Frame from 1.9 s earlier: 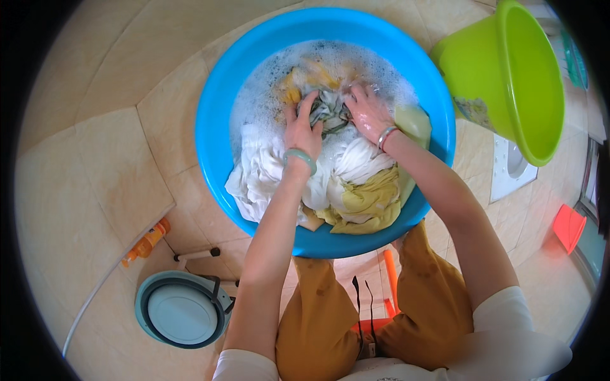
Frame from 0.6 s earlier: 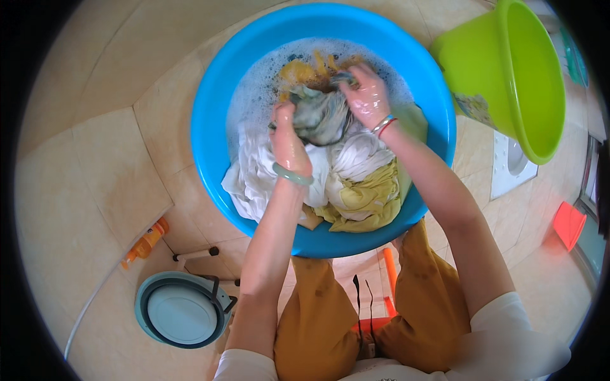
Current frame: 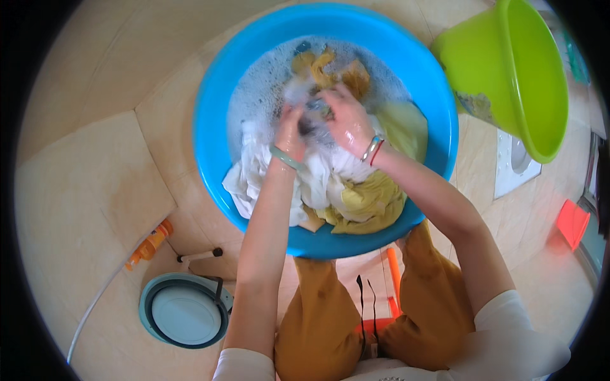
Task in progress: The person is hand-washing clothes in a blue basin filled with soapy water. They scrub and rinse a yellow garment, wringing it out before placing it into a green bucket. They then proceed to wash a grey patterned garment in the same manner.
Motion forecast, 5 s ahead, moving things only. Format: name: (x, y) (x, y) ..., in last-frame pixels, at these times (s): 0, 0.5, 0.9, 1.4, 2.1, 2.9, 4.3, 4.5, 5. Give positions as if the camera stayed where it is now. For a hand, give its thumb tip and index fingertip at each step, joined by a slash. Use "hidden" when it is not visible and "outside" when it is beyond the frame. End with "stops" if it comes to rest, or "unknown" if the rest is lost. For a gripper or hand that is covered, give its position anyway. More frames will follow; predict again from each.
grey patterned garment: (315, 114) (320, 134) (295, 147) (320, 104) (303, 134) (320, 106) (309, 128) (316, 145) (312, 111)
left hand: (292, 110)/(294, 100) (302, 123)/(323, 105) (288, 113)/(308, 99) (294, 120)/(281, 101) (285, 107)/(307, 95) (278, 108)/(283, 101) (289, 111)/(304, 97) (284, 122)/(296, 109) (299, 108)/(286, 96)
right hand: (320, 122)/(310, 105) (274, 195)/(278, 191) (287, 142)/(290, 131) (342, 109)/(343, 84) (278, 213)/(280, 197) (345, 85)/(348, 74) (270, 181)/(288, 180) (305, 113)/(313, 112) (347, 112)/(335, 100)

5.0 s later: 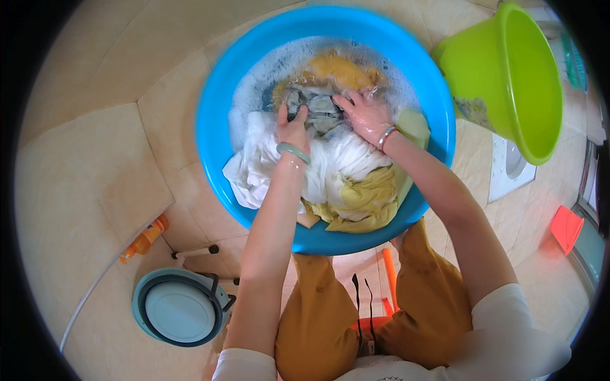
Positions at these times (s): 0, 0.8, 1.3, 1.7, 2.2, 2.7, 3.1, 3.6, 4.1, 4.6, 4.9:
grey patterned garment: (316, 110) (318, 126) (336, 130) (334, 111) (325, 116) (338, 107) (317, 112) (321, 94) (340, 92) (286, 100) (316, 117)
left hand: (304, 106)/(291, 93) (300, 115)/(315, 104) (296, 104)/(314, 99) (295, 127)/(277, 101) (258, 139)/(259, 111) (254, 137)/(251, 112) (268, 97)/(279, 96) (261, 96)/(257, 67) (241, 101)/(256, 60) (227, 104)/(230, 64) (248, 152)/(246, 136)
right hand: (350, 112)/(339, 100) (267, 192)/(281, 185) (349, 88)/(356, 92) (389, 90)/(395, 83) (403, 93)/(399, 86) (451, 61)/(442, 52) (317, 147)/(318, 113) (400, 83)/(388, 73) (467, 69)/(456, 50) (372, 108)/(368, 87) (284, 165)/(291, 85)

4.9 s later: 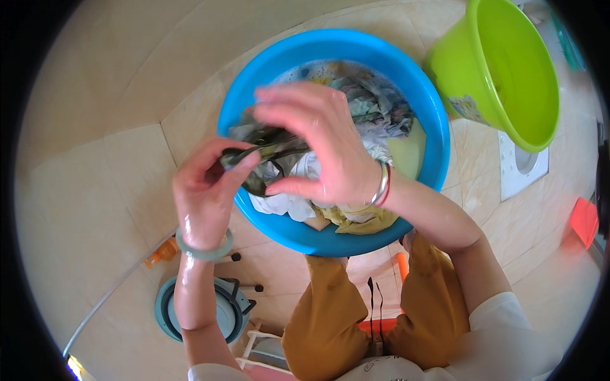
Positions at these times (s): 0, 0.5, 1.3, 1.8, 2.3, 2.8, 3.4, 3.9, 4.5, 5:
grey patterned garment: (300, 131) (222, 182) (318, 147) (289, 133) (297, 126) (289, 133) (287, 134) (296, 129) (280, 134) (299, 128)
left hand: (250, 162)/(247, 150) (104, 234)/(112, 207) (312, 157)/(309, 142) (319, 135)/(321, 108) (318, 131)/(307, 113) (287, 107)/(313, 114) (297, 134)/(313, 127) (302, 115)/(315, 107) (299, 127)/(322, 112) (311, 119)/(317, 109)
right hand: (278, 170)/(268, 112) (328, 153)/(322, 124) (353, 158)/(348, 126) (341, 135)/(335, 109) (345, 123)/(334, 107) (281, 191)/(286, 176) (289, 165)/(295, 163) (345, 121)/(348, 115) (281, 184)/(289, 177) (347, 114)/(353, 109)

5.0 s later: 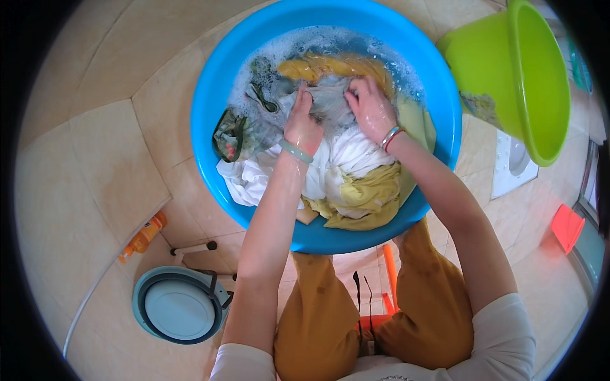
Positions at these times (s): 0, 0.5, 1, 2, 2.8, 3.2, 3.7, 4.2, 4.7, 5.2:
grey patterned garment: (291, 105) (289, 111) (294, 112) (316, 93) (317, 127) (321, 105) (318, 112) (322, 119) (316, 98) (328, 97)
left hand: (305, 95)/(313, 84) (312, 103)/(310, 84) (295, 104)/(320, 103) (294, 80)/(279, 67) (275, 104)/(300, 95) (279, 91)/(281, 81) (292, 90)/(305, 79) (282, 104)/(308, 91) (313, 120)/(291, 84) (325, 122)/(316, 105)
right hand: (349, 93)/(355, 88) (304, 168)/(299, 156) (315, 90)/(327, 96) (332, 84)/(323, 64) (282, 119)/(291, 112) (331, 103)/(333, 77) (296, 156)/(292, 146) (269, 141)/(286, 142) (353, 112)/(346, 79) (351, 96)/(340, 77)

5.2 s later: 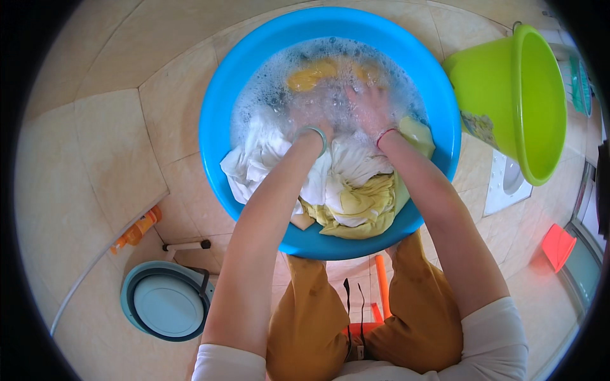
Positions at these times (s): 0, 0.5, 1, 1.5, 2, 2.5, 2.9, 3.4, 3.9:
grey patterned garment: (334, 107) (341, 103) (369, 148) (370, 138) (371, 138) (394, 144) (402, 159) (370, 189) (364, 191)
left hand: (329, 132)/(321, 114) (342, 121)/(331, 97) (334, 124)/(345, 124) (360, 132)/(377, 124) (335, 111)/(344, 105) (414, 173)/(420, 163) (409, 223)/(426, 210) (398, 235)/(398, 226) (389, 225)/(383, 218)
right hand: (356, 108)/(348, 89) (359, 102)/(352, 80) (410, 168)/(407, 128) (391, 97)/(370, 86) (385, 122)/(392, 96) (400, 99)/(384, 100) (374, 96)/(380, 126) (327, 139)/(359, 173) (317, 152)/(347, 183)

